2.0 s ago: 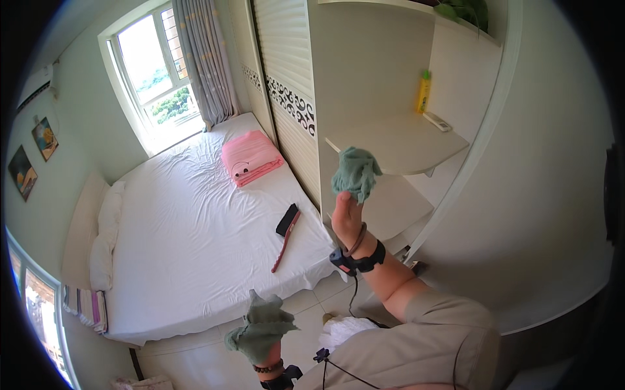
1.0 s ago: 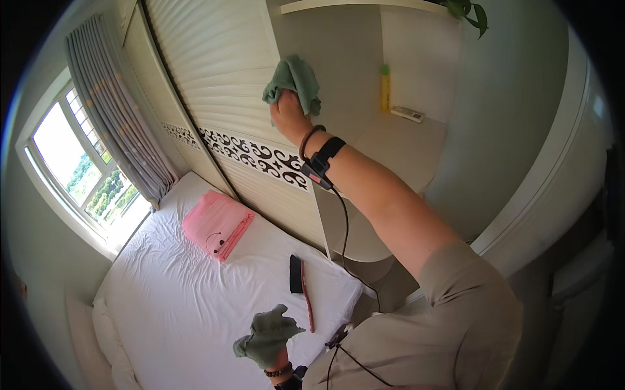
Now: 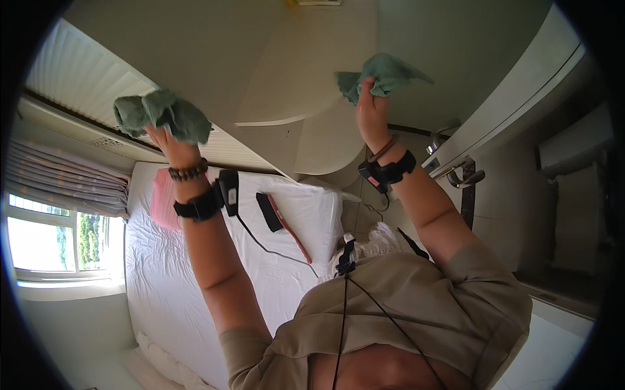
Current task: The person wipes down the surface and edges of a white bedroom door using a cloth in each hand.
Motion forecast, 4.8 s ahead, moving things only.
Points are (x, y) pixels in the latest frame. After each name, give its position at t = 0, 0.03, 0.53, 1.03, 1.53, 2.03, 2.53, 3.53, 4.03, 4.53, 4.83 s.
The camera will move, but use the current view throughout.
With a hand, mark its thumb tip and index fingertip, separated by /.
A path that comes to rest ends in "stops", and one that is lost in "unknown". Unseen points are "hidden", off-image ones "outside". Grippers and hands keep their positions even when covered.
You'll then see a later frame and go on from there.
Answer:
green cleaning cloth: (164, 114) (167, 97) (242, 142) (271, 132) (281, 120) (295, 124) (409, 140) hidden hidden hidden hidden
green cleaning cloth: (381, 76) (385, 80) (474, 186) (467, 178) (473, 238) (538, 305) (532, 313) (525, 320) (509, 336) (502, 341) (510, 330)
white door with metal handle: (498, 117) (498, 117) (498, 117) (493, 139) (530, 183) (565, 218) (576, 224) hidden hidden hidden hidden
left hand: (163, 113)/(160, 103) (163, 93)/(156, 88) (249, 142)/(241, 135) (287, 127)/(277, 119) (285, 118)/(276, 113) (294, 121)/(285, 120) (404, 163)/(408, 144) unknown
right hand: (363, 83)/(362, 90) (371, 87)/(369, 94) (461, 183)/(461, 172) (459, 178)/(464, 171) (490, 225)/(491, 222) (542, 294)/(543, 281) (540, 305)/(545, 288) (531, 315)/(537, 303) (516, 330)/(522, 327) (512, 337)/(518, 335) (514, 331)/(520, 328)

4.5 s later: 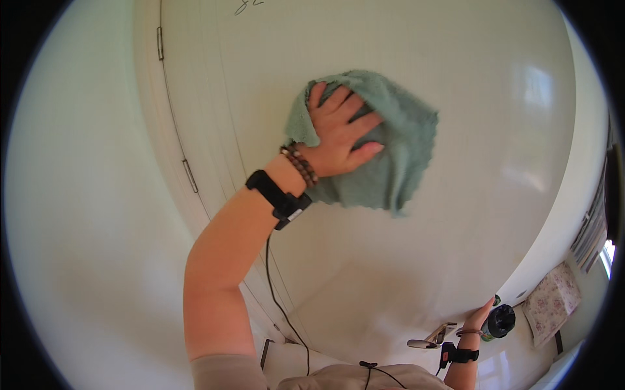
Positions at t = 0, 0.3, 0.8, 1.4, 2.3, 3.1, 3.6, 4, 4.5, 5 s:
green cleaning cloth: (371, 138) (186, 101) (380, 108) (392, 137) (184, 125) (244, 125) (197, 146) (193, 167) (291, 170) (330, 138)
green cleaning cloth: (496, 300) (486, 296) (491, 304) (486, 277) (541, 108) (352, 108) (454, 144) (513, 132) (459, 93) (476, 225)
white door with metal handle: (371, 185) (355, 175) (367, 185) (378, 178) (358, 185) (331, 195) (317, 204) (331, 194) (372, 185) (397, 182)
left hand: (363, 137)/(358, 109) (193, 89)/(177, 88) (384, 105)/(385, 72) (389, 135)/(380, 112) (191, 114)/(175, 108) (260, 130)/(248, 104) (202, 137)/(184, 126) (193, 154)/(179, 141) (287, 171)/(281, 147) (344, 155)/(347, 135)
right hand: (493, 293)/(488, 283) (487, 293)/(481, 283) (488, 299)/(481, 292) (452, 301)/(464, 280) (517, 90)/(523, 82) (348, 150)/(337, 114) (429, 160)/(440, 162) (492, 118)/(508, 114) (469, 110)/(478, 99) (473, 234)/(473, 203)

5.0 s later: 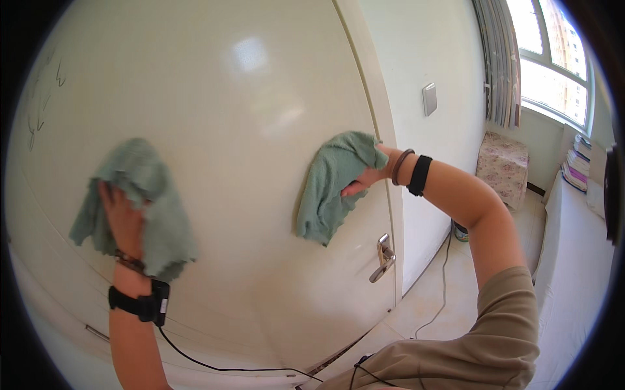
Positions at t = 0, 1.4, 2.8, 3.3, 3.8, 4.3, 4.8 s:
green cleaning cloth: (139, 207) (65, 299) (142, 376) (154, 374) (153, 376) (174, 361) (222, 344)
green cleaning cloth: (335, 181) (278, 143) (110, 310) (214, 178) (321, 149) (218, 36) (333, 243)
white door with metal handle: (229, 195) (233, 239) stops
left hand: (159, 211)/(149, 193) (62, 280)/(48, 275) (136, 369)/(135, 365) (140, 378)/(145, 380) (156, 366)/(152, 370) (193, 344)/(182, 344) (227, 334)/(212, 328)
right hand: (338, 191)/(316, 162) (270, 164)/(261, 132) (129, 325)/(115, 314) (183, 193)/(187, 154) (284, 170)/(303, 142) (228, 32)/(252, 9) (342, 246)/(336, 236)

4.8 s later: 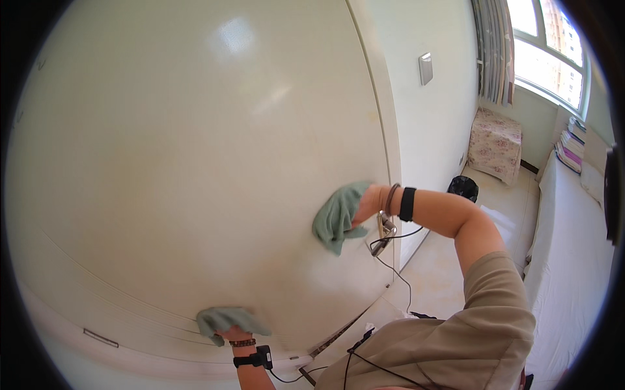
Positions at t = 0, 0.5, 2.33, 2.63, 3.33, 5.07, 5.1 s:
green cleaning cloth: (229, 322) (252, 244) (200, 373) (118, 351) (189, 346) (278, 289) (261, 292)
green cleaning cloth: (340, 214) (310, 222) (151, 143) (148, 220) (365, 168) (392, 155) (393, 150)
left hand: (233, 310)/(219, 306) (273, 253)/(263, 237) (202, 362)/(197, 357) (114, 342)/(109, 341) (208, 342)/(188, 343) (280, 277)/(264, 276) (264, 281)/(243, 281)
right hand: (349, 218)/(343, 208) (318, 233)/(302, 230) (168, 132)/(146, 144) (67, 199)/(69, 169) (360, 179)/(368, 166) (390, 162)/(383, 153) (392, 159)/(385, 148)

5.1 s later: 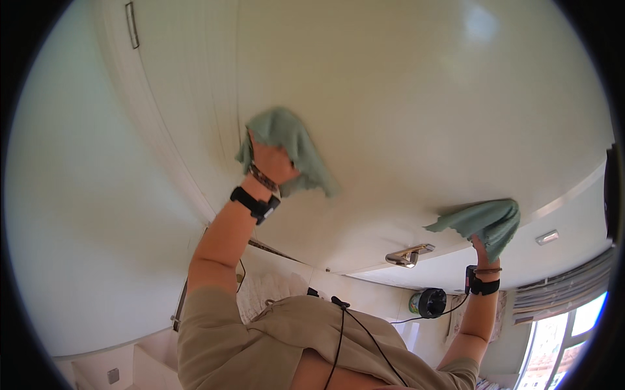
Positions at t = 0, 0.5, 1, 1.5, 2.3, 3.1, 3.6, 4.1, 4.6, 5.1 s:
green cleaning cloth: (285, 148) (211, 161) (205, 162) (138, 55) (162, 139) (166, 140) (226, 128) (219, 128) (225, 137) (235, 140)
green cleaning cloth: (480, 222) (383, 211) (402, 203) (403, 202) (218, 155) (402, 183) (405, 188) (497, 191) (496, 124) outside
left hand: (300, 145)/(288, 123) (227, 148)/(215, 140) (217, 152)/(207, 142) (149, 56)/(141, 43) (179, 133)/(178, 133) (175, 128)/(169, 127) (252, 133)/(239, 123) (241, 128)/(230, 119) (244, 138)/(231, 128) (262, 140)/(250, 127)
right hand: (472, 224)/(480, 214) (372, 219)/(381, 203) (379, 213)/(384, 199) (365, 202)/(370, 188) (223, 149)/(228, 133) (392, 190)/(402, 189) (402, 196)/(424, 180) (499, 187)/(514, 176) (502, 133)/(511, 109) (440, 13)/outside

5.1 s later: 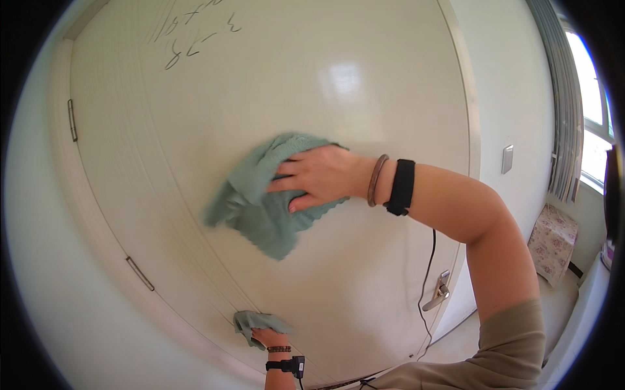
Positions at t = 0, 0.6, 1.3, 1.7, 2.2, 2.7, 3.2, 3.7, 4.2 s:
green cleaning cloth: (259, 326) (266, 322) (232, 343) (226, 348) (229, 347) (223, 339) (212, 338) (218, 333) (253, 356)
green cleaning cloth: (271, 190) (168, 184) (131, 91) (167, 235) (280, 296) (405, 265) (420, 297) (401, 331) (335, 332)
left hand: (277, 315)/(262, 313) (280, 321)/(269, 314) (242, 333)/(236, 334) (236, 337)/(226, 336) (241, 337)/(237, 339) (237, 333)/(232, 337) (227, 329)/(211, 323) (234, 323)/(216, 317) (260, 355)/(252, 349)
right hand: (293, 192)/(276, 166) (175, 191)/(177, 169) (143, 102)/(135, 91) (171, 234)/(162, 207) (291, 305)/(282, 290) (394, 260)/(412, 243) (396, 300)/(396, 296) (402, 320)/(412, 320) (320, 337)/(327, 323)

